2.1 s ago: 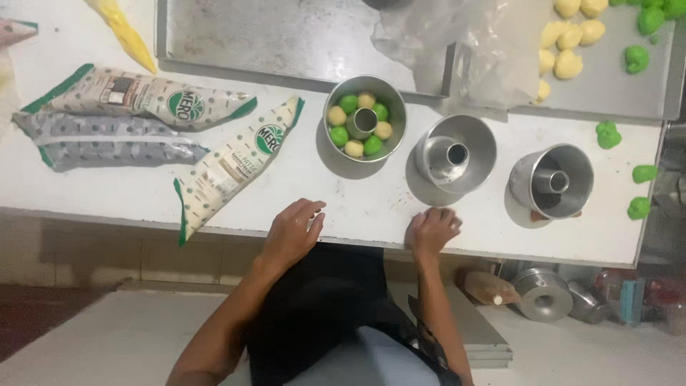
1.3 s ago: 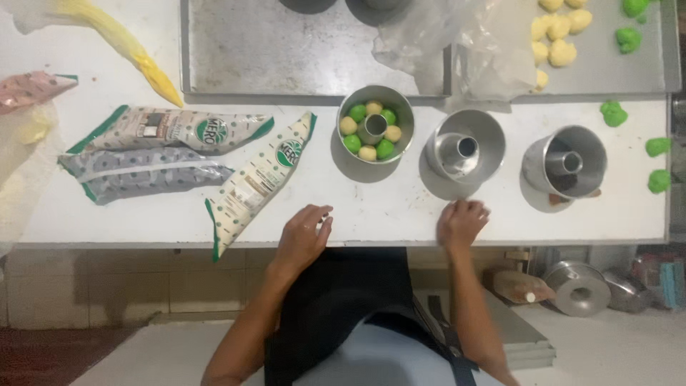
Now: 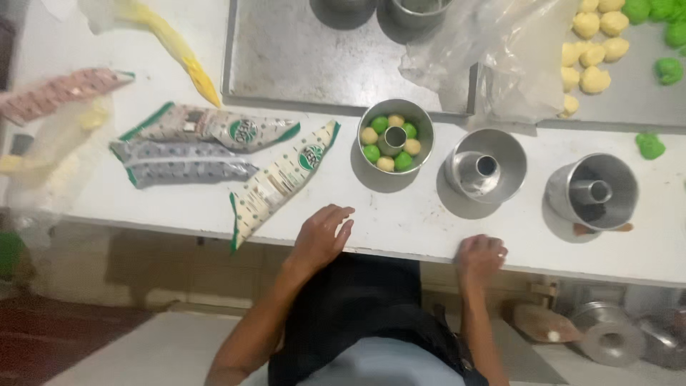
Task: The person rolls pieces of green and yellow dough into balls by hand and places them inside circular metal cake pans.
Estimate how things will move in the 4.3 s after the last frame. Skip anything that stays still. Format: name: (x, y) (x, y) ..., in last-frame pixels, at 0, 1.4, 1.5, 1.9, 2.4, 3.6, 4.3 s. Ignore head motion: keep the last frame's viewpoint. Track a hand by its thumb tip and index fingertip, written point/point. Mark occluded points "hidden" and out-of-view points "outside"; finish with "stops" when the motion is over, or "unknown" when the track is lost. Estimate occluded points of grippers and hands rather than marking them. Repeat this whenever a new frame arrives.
green dough ball: hidden hidden (422, 249) (435, 267) (474, 194) (474, 187) (474, 187)
yellow dough ball: (569, 105) hidden hidden hidden hidden (604, 108) hidden
left hand: (352, 221)/(353, 213) (370, 229)/(372, 223) (373, 231)/(374, 224) (380, 225)/(379, 218) (401, 236)/(401, 227) (400, 226)/(397, 215) (362, 229)/(362, 218)
right hand: (470, 243)/(476, 243) (410, 241)/(426, 243) (411, 255)/(425, 243) (441, 278)/(434, 262) (481, 192)/(493, 168) (593, 111)/(615, 114) (481, 220)/(487, 232)

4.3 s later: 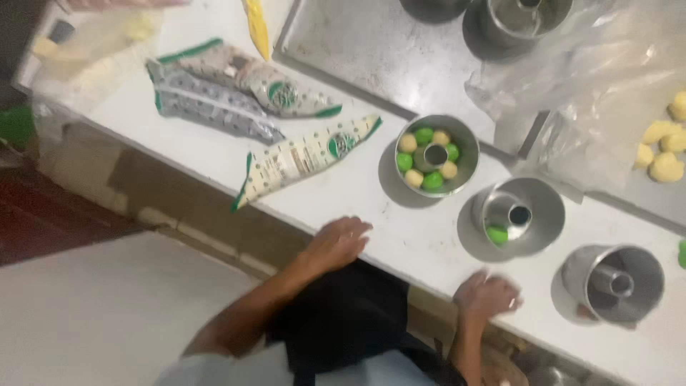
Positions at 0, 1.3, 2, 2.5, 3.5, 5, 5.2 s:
yellow dough ball: hidden hidden hidden hidden (476, 297) (507, 223) (507, 223)
left hand: (366, 237)/(370, 226) (380, 237)/(387, 224) (391, 236)/(397, 223) (393, 241)/(397, 229) (406, 230)/(408, 219) (463, 206)/(457, 195) (444, 233)/(443, 219)
right hand: (487, 269)/(488, 283) (492, 293)/(494, 297) (493, 281)/(496, 282) (448, 262)/(452, 268) (462, 306)/(465, 291) (608, 248)/(614, 241) (672, 243)/outside

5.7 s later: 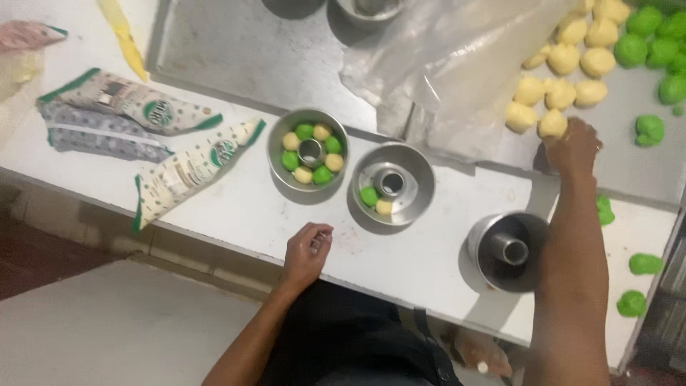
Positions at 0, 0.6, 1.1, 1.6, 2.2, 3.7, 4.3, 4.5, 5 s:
yellow dough ball: (553, 124) (517, 305) (416, 266) (430, 222) (434, 218) stops
green dough ball: (605, 209) (605, 209) hidden hidden hidden hidden hidden hidden (420, 279)
left hand: (327, 236)/(331, 231) (281, 237)/(287, 230) (269, 227)/(274, 224) (286, 212)/(290, 209) (310, 233)/(314, 226) (257, 221)/(264, 212) (262, 227)/(268, 218) (276, 230)/(282, 219) (312, 237)/(316, 228)
right hand: (546, 136)/(572, 121) (528, 320)/(546, 304) (411, 263)/(421, 266) (420, 225)/(439, 221) (581, 234)/(580, 226) (449, 269)/(467, 264) (426, 257)/(428, 263) (438, 265)/(438, 268) (404, 268)/(410, 271)

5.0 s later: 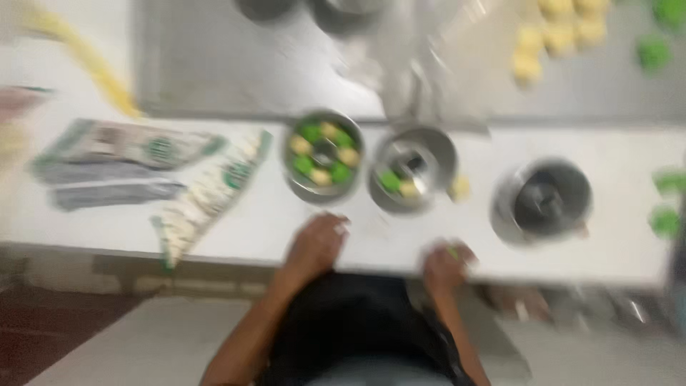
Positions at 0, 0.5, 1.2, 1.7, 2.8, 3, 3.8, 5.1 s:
green dough ball: (454, 253) (460, 247) (468, 237) (494, 244) (444, 188) (442, 190) (433, 186) (433, 186)
metal ring cake pan: (415, 167) (415, 167) (415, 167) (415, 167) (415, 167) (415, 167) (435, 166) (434, 161)
left hand: (349, 239)/(350, 230) (358, 245)/(361, 235) (345, 235)/(349, 228) (342, 241)/(347, 234) (367, 237)/(368, 227) (373, 236)/(371, 226) (417, 204)/(406, 204) (296, 259)/(307, 264)
right hand: (437, 246)/(443, 248) (430, 223)/(436, 225) (459, 234)/(466, 237) (475, 239)/(511, 235) (451, 187)/(449, 183) (444, 191)/(441, 156) (502, 184)/(505, 165) (457, 248)/(458, 250)

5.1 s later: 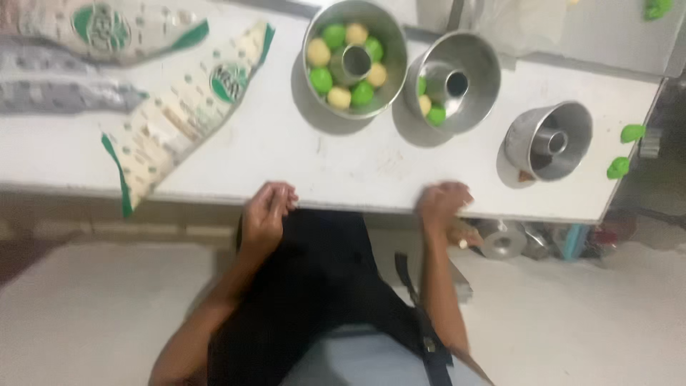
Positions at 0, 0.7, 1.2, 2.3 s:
left hand: (284, 188)/(296, 195) (290, 184)/(300, 190) (122, 31)/(190, 49) (328, 156)/(334, 159)
right hand: (442, 184)/(443, 186) (461, 157)/(463, 162) (474, 167)/(476, 170) (434, 187)/(439, 186)

